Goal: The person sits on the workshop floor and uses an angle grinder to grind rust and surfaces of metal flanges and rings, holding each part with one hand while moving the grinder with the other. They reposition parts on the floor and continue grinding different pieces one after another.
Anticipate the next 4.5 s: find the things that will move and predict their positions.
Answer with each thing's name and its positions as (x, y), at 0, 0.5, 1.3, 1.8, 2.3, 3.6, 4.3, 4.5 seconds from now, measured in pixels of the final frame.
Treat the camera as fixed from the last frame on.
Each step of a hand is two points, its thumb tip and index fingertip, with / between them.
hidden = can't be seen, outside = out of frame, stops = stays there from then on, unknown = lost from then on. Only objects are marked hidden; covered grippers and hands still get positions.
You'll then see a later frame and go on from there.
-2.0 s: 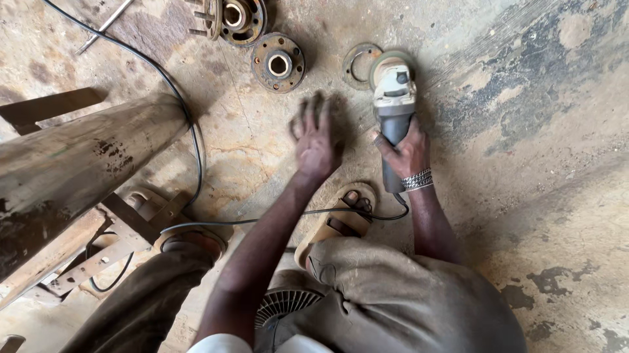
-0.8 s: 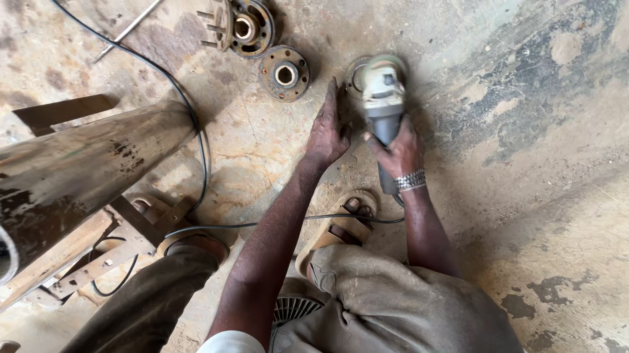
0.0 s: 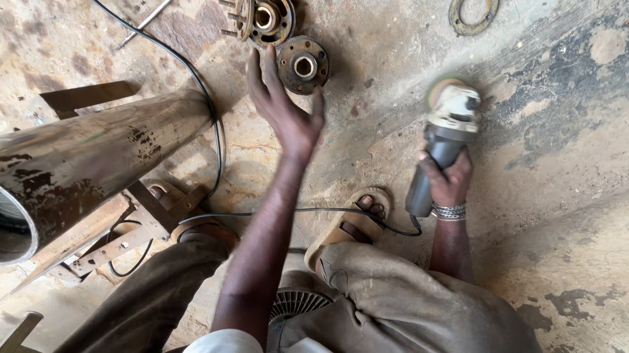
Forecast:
angle grinder: (447, 137) (403, 142) (392, 137) (395, 128) (393, 105) (386, 112) (386, 103) (378, 74)
flanged metal hub with bolt holes: (303, 65) (353, 81) (355, 84) (355, 81) (352, 78) (339, 69) stops
left hand: (318, 87)/(292, 62) (353, 99)/(360, 63) (356, 97)/(368, 65) (362, 97)/(361, 66) (357, 95)/(348, 67) (348, 79)/(343, 49) (338, 82)/(338, 51) (340, 89)/(328, 53)
right hand: (421, 154)/(442, 138) (383, 169)/(405, 144) (373, 159)/(398, 135) (374, 151)/(402, 128) (377, 134)/(403, 112) (369, 136)/(397, 108) (369, 128)/(392, 103) (365, 107)/(390, 78)

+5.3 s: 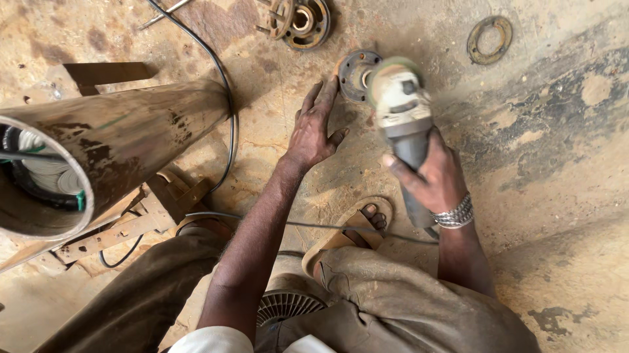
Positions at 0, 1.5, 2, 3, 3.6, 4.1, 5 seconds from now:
angle grinder: (406, 127) (483, 110) (579, 127) (380, 115) (419, 138) (374, 131) (360, 144)
flanged metal hub with bolt holes: (361, 76) (348, 72) (366, 70) (353, 70) (361, 82) (309, 78) (311, 83)
left hand: (344, 136)/(332, 77) (331, 108)/(327, 59) (349, 89)/(368, 40) (297, 169)/(335, 136) (368, 105)/(369, 66) (324, 101)/(305, 64) (323, 107)/(309, 67)
right hand: (390, 153)/(416, 124) (458, 138)/(468, 113) (526, 167)/(549, 135) (354, 125)/(371, 114) (387, 159)/(408, 144) (348, 157)/(373, 133) (338, 172)/(362, 148)

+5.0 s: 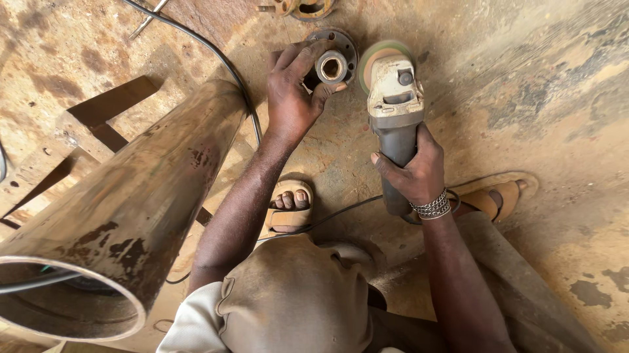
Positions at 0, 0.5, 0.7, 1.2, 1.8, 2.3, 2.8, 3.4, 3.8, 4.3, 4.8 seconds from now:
angle grinder: (396, 120) (394, 126) (401, 108) (410, 104) (409, 80) (396, 117) (398, 77) (396, 79) (398, 109) (395, 78) (394, 112)
left hand: (349, 86)/(326, 41) (350, 85)/(327, 40) (350, 85)/(327, 42) (350, 85)/(329, 40) (349, 81)/(330, 41) (324, 82)/(335, 45) (331, 79)/(320, 45) (318, 89)/(331, 42) (333, 83)/(320, 42) (323, 79)/(332, 44) (330, 85)/(321, 46)
right hand: (374, 156)/(398, 123) (376, 161)/(400, 129) (380, 143)/(408, 111) (397, 139)/(426, 100) (397, 122)/(424, 85) (382, 151)/(410, 119) (387, 118)/(417, 70) (385, 119)/(413, 79) (384, 142)/(410, 109) (386, 120)/(412, 78) (382, 148)/(409, 109)

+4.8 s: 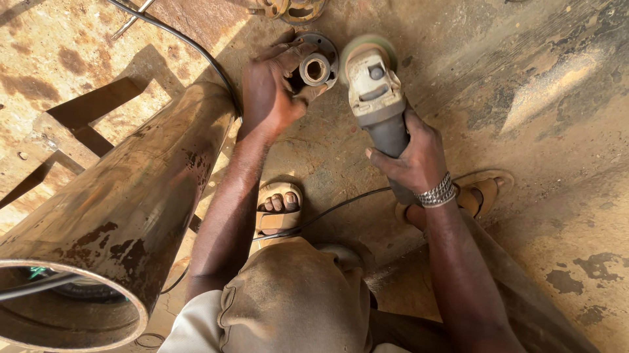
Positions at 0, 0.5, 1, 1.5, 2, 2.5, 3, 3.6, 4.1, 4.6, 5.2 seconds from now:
angle grinder: (380, 114) (376, 84) (378, 86) (381, 120) (377, 95) (373, 85) (373, 119) (382, 104) (371, 83) (378, 124) (382, 105)
flanged metal hub with bolt holes: (313, 65) (309, 65) (314, 71) (313, 69) (309, 70) (310, 71) (304, 67) (305, 69) (307, 74) stops
left hand: (318, 88)/(309, 50) (314, 81)/(299, 50) (316, 92)/(319, 54) (320, 89)/(314, 54) (309, 89)/(303, 55) (316, 89)/(309, 57) (307, 86)/(308, 52) (319, 88)/(297, 52) (311, 89)/(306, 54) (306, 90)/(305, 59) (318, 87)/(301, 63)
right hand: (370, 149)/(394, 112) (365, 122)/(392, 81) (367, 125)/(392, 88) (370, 154)/(393, 123) (364, 131)/(391, 94) (365, 121)/(390, 81) (362, 153)/(385, 125) (366, 137)/(389, 101) (361, 122)/(386, 86) (365, 158)/(388, 120) (368, 140)/(392, 102)

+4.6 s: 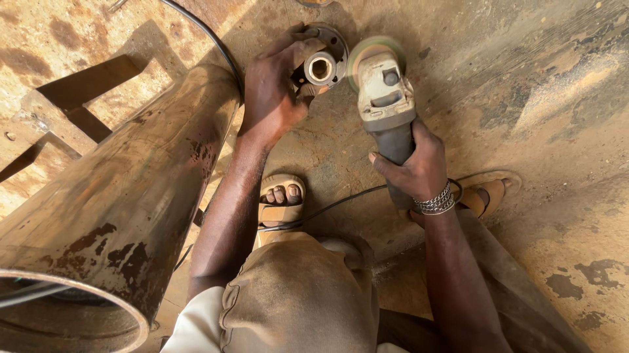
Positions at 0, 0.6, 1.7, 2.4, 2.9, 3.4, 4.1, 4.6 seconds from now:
angle grinder: (388, 118) (394, 99) (385, 85) (467, 110) (485, 111) (470, 112) (526, 116) (498, 111)
flanged metal hub with bolt holes: (319, 62) (316, 62) (327, 82) (333, 93) (345, 85) (351, 75) outside outside
left hand: (315, 78)/(317, 45) (329, 76)/(313, 49) (323, 111)/(332, 69) (305, 85)/(322, 74) (321, 83)/(351, 81) (325, 80)/(346, 75) outside outside
right hand: (373, 153)/(399, 114) (377, 135)/(404, 96) (376, 123)/(401, 86) (431, 141)/(456, 112) (446, 141)/(473, 116) (436, 142)/(460, 118) (481, 139)/(509, 119) (453, 137)/(486, 111)

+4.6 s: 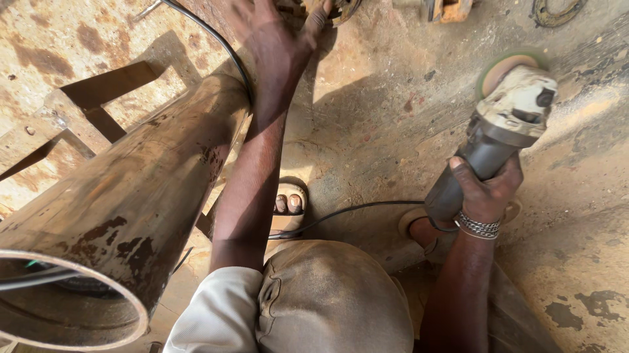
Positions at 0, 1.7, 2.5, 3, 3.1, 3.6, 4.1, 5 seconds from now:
angle grinder: (499, 135) (418, 161) (394, 131) (390, 129) (400, 130) (386, 124) (408, 119) (385, 103)
rusty ring with protruding studs: (290, 10) hidden (332, 80) (339, 72) (339, 73) (335, 74) (348, 71) (338, 52)
right hand: (455, 158)/(488, 134) (405, 191)/(419, 162) (375, 162)/(394, 136) (378, 160)/(399, 136) (380, 162)/(401, 140) (375, 156)/(397, 129) (384, 151)/(403, 129) (359, 133)/(382, 102)

